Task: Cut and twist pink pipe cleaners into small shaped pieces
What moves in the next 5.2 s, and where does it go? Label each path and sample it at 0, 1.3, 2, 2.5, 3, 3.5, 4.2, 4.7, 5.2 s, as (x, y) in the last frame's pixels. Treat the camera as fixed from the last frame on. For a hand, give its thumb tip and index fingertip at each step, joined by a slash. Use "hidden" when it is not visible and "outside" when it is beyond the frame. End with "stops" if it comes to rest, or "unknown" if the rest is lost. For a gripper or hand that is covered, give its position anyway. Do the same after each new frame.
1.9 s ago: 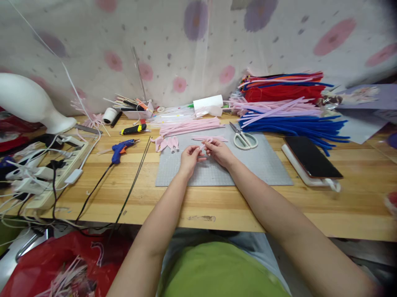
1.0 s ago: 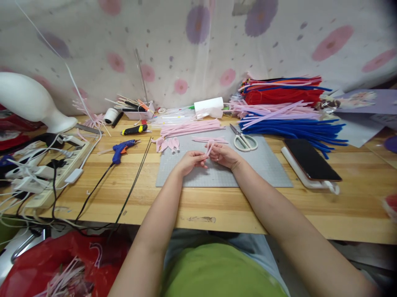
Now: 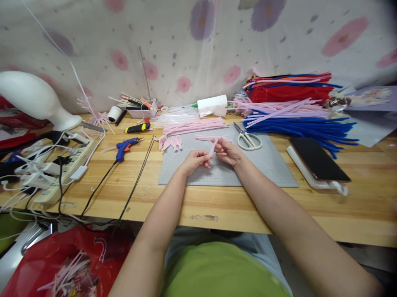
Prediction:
short pink pipe cleaner: (212, 149) (200, 144) (195, 151) (195, 149) (194, 146) stops
short pink pipe cleaner: (205, 139) (205, 139) (208, 142) (214, 144) (216, 152) (210, 150) (209, 151) (206, 149) (209, 144)
left hand: (213, 157)/(212, 159) (197, 150)/(198, 153) (197, 148)/(193, 155) (198, 153)/(199, 145) (200, 148)/(203, 139) (209, 151)/(214, 153) (213, 155)/(214, 156) (210, 154)/(212, 155) (209, 147)/(210, 150)
right hand: (217, 138)/(213, 141) (222, 131)/(223, 131) (221, 137)/(217, 134) (225, 131)/(222, 129) (212, 154)/(208, 152) (211, 145)/(211, 144) (206, 146)/(210, 146) (207, 146)/(212, 148) (210, 140)/(213, 143)

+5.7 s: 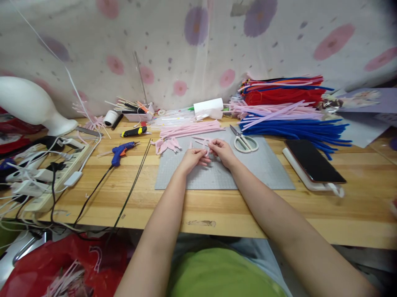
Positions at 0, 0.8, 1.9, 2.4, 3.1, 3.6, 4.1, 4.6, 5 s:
short pink pipe cleaner: (207, 149) (205, 148) (208, 152) (210, 153) (192, 142) (192, 146) stops
short pink pipe cleaner: (202, 143) (202, 143) (202, 143) (202, 143) (202, 143) (210, 144) (218, 154) (210, 154) (210, 152)
left hand: (208, 151)/(209, 154) (208, 156)/(209, 156) (213, 161)/(213, 160) (215, 161)/(214, 161) (196, 149)/(191, 142) (195, 148)/(186, 140) (202, 150)/(205, 141) (202, 147)/(204, 148) (212, 153)/(209, 149)
right hand: (207, 144)/(212, 147) (208, 146)/(208, 149) (206, 143)/(204, 146) (210, 143)/(209, 146) (220, 140)/(220, 141) (220, 144)/(220, 145) (214, 153)/(211, 150) (208, 151)/(209, 150) (210, 147)/(212, 148)

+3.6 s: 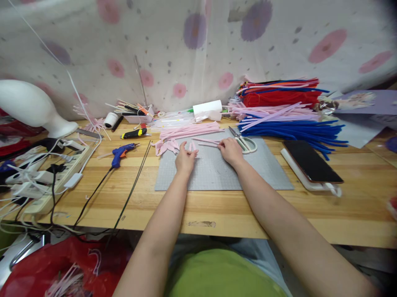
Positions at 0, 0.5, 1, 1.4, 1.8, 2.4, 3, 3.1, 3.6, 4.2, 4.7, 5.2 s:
short pink pipe cleaner: (209, 145) (217, 155) (209, 155) (209, 153) (208, 154) (208, 153) (210, 152) stops
left hand: (195, 149)/(185, 141) (202, 151)/(204, 142) (201, 149)/(203, 150) (212, 155)/(208, 150) (210, 152)/(209, 155) (211, 151)/(210, 156) (213, 157)/(213, 160) (212, 157)/(213, 159) (210, 159)/(214, 157) (213, 158)/(215, 160) stops
right hand: (219, 145)/(219, 147) (213, 155)/(210, 151) (207, 152)/(208, 151) (209, 149)/(211, 149) (205, 148)/(208, 148) (205, 148)/(207, 148) (211, 148)/(204, 145) (211, 147)/(204, 146) (212, 145)/(207, 143) stops

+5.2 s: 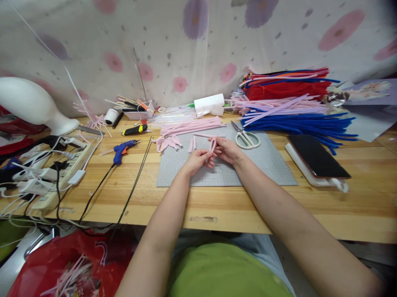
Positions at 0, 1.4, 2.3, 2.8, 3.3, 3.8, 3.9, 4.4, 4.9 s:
short pink pipe cleaner: (190, 145) (190, 145) (190, 145) (190, 145) (196, 146) (201, 146) (203, 148) (211, 141) (215, 139)
left hand: (216, 153)/(216, 156) (216, 152)/(215, 156) (214, 149)/(213, 151) (194, 141)/(194, 144) (197, 145)/(194, 143) (198, 148)/(200, 147) (200, 148)/(202, 147) (191, 146)/(187, 147) (189, 146)/(190, 141)
right hand: (215, 138)/(209, 141) (211, 137)/(209, 140) (211, 136)/(209, 139) (215, 138)/(216, 135) (220, 139)/(218, 139) (207, 148)/(204, 145) (205, 150)/(204, 150) (210, 143)/(211, 143) (213, 142)/(216, 140)

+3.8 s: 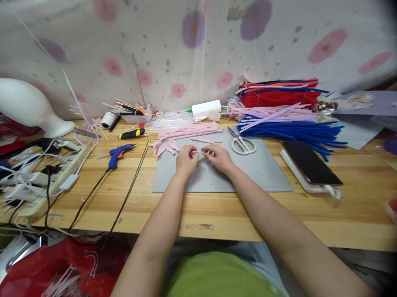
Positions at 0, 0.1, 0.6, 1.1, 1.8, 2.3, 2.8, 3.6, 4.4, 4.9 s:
short pink pipe cleaner: (197, 152) (199, 154) (208, 147) (211, 145) (203, 152) (206, 148) (206, 150) (212, 147) (208, 147) (210, 143)
short pink pipe cleaner: (189, 149) (189, 149) (187, 150) (189, 148) (197, 149) (201, 152) (205, 151) (212, 148) (207, 147) (210, 144)
left hand: (195, 154)/(197, 153) (197, 153)/(199, 153) (188, 151)/(184, 152) (186, 151)/(187, 146) (197, 151)/(196, 151) (201, 155)/(202, 153) (203, 153)/(207, 147) (206, 155)/(209, 155) stops
right hand: (204, 153)/(200, 150) (202, 155)/(201, 155) (207, 149)/(208, 149) (209, 148)/(212, 146) (202, 150)/(206, 153) (207, 145)/(212, 147) (207, 145)/(210, 143) (220, 137)/(218, 138) (212, 138)/(215, 147) (213, 137)/(212, 140)

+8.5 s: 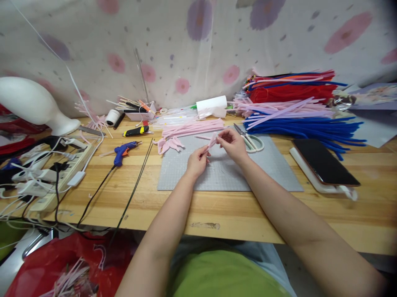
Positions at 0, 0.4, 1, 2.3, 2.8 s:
short pink pipe cleaner: (212, 144) (214, 143) (214, 148) (207, 152) (201, 150)
short pink pipe cleaner: (212, 144) (214, 144) (213, 150) (207, 154) (201, 151)
short pink pipe cleaner: (213, 144) (215, 144) (215, 149) (210, 155) (203, 153)
left hand: (208, 153)/(211, 146) (210, 153)/(213, 149) (215, 153)/(216, 154) (203, 142)/(200, 145) (196, 139)/(194, 144)
right hand: (216, 138)/(220, 136) (218, 137)/(223, 135) (219, 140)/(223, 138) (204, 147)/(206, 143) (203, 155)/(205, 157)

